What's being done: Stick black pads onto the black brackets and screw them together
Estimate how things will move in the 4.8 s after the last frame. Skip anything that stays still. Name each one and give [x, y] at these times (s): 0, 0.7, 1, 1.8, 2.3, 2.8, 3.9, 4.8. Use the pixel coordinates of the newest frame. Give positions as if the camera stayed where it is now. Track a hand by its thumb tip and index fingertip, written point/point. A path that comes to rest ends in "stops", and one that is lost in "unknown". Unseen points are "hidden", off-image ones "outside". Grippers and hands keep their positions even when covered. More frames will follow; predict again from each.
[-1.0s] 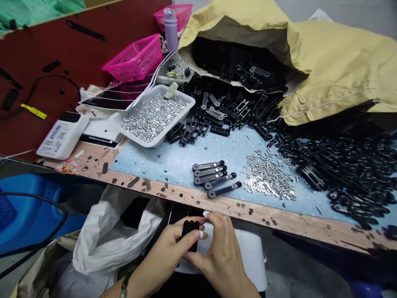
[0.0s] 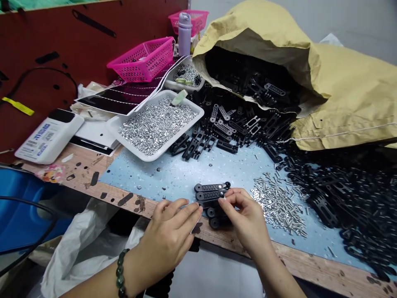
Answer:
left hand: [190, 224]/[205, 210] [192, 225]/[206, 211] [196, 221]/[209, 207] [192, 214]/[206, 201] [197, 219]/[209, 199] [190, 208]/[198, 184] [217, 229]/[214, 180] [220, 221]/[226, 192]
right hand: [222, 197]/[224, 208] [221, 196]/[223, 209] [216, 197]/[229, 204] [218, 190]/[222, 200] [215, 190]/[230, 194] [215, 186]/[212, 188] [244, 207]/[253, 187] [236, 206]/[241, 183]

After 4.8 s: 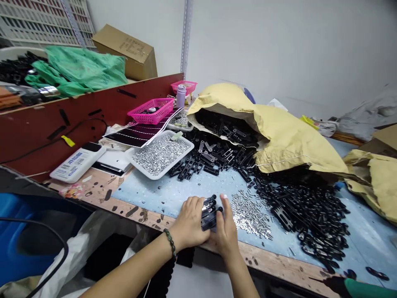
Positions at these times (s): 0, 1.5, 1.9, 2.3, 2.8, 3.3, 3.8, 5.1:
long black bracket with round end: hidden hidden hidden hidden [213, 213] [223, 189] [236, 191] [189, 193]

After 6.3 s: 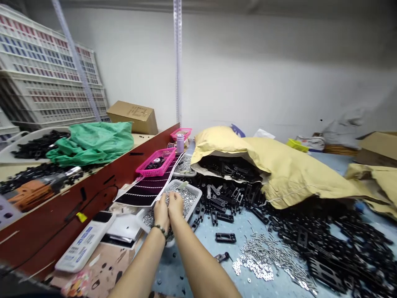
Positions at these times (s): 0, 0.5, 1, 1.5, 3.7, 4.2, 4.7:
handful of silver nuts: [167, 199] [220, 203] [242, 222] [240, 231] hidden hidden hidden
left hand: [167, 192]/[168, 192] [216, 195]/[219, 196] [238, 212]/[238, 214] [236, 221]/[239, 216] unknown
right hand: [169, 191]/[171, 190] [223, 194]/[219, 195] [249, 215]/[240, 215] [244, 219]/[238, 216] [190, 173]/[185, 171] unknown

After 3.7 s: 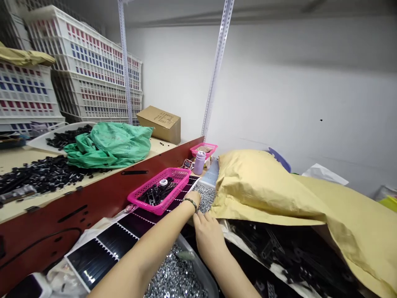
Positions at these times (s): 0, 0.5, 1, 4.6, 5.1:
handful of silver screws: [205, 199] [205, 199] [205, 199] [266, 230] outside

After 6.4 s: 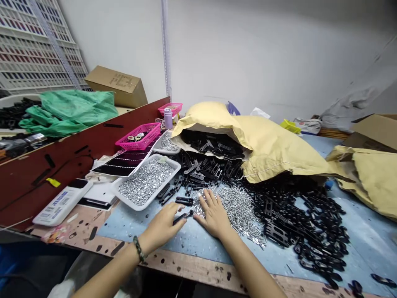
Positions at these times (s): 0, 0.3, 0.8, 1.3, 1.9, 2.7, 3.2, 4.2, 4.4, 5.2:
long black bracket with round end: [181, 218] [178, 215] [196, 244] [196, 244] [196, 244] [183, 236] [200, 242] [196, 238] [198, 243] [198, 241]
short black slotted bracket: [184, 200] [184, 200] [184, 200] [181, 208] [181, 222] [180, 217] [180, 217] [180, 217] [180, 217] [188, 200]
left hand: [187, 216]/[188, 206] [182, 217]/[184, 214] [193, 221]/[198, 212] [184, 209]/[184, 204] [181, 226]/[186, 215] [178, 238]/[183, 231] [195, 240]/[203, 237] [190, 234]/[199, 233] [188, 244]/[200, 236] [190, 201]/[190, 203]
right hand: [194, 215]/[198, 194] [197, 203]/[200, 188] [211, 210]/[207, 211] [206, 222]/[203, 221] [206, 233]/[204, 227] [208, 231]/[203, 230] [213, 247]/[207, 238] [210, 244]/[206, 246] [211, 251]/[208, 245] [230, 188]/[228, 185]

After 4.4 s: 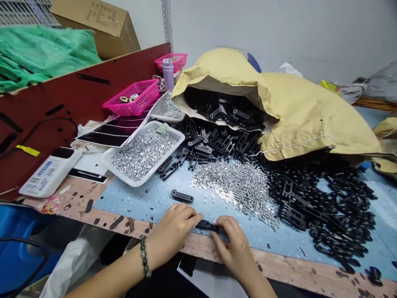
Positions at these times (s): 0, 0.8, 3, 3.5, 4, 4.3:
short black slotted bracket: [182, 196] [193, 179] hidden hidden [201, 186] [199, 201]
left hand: [192, 224]/[206, 217] [195, 180]/[195, 182] unknown
right hand: [217, 233]/[215, 227] [241, 164]/[239, 161] unknown

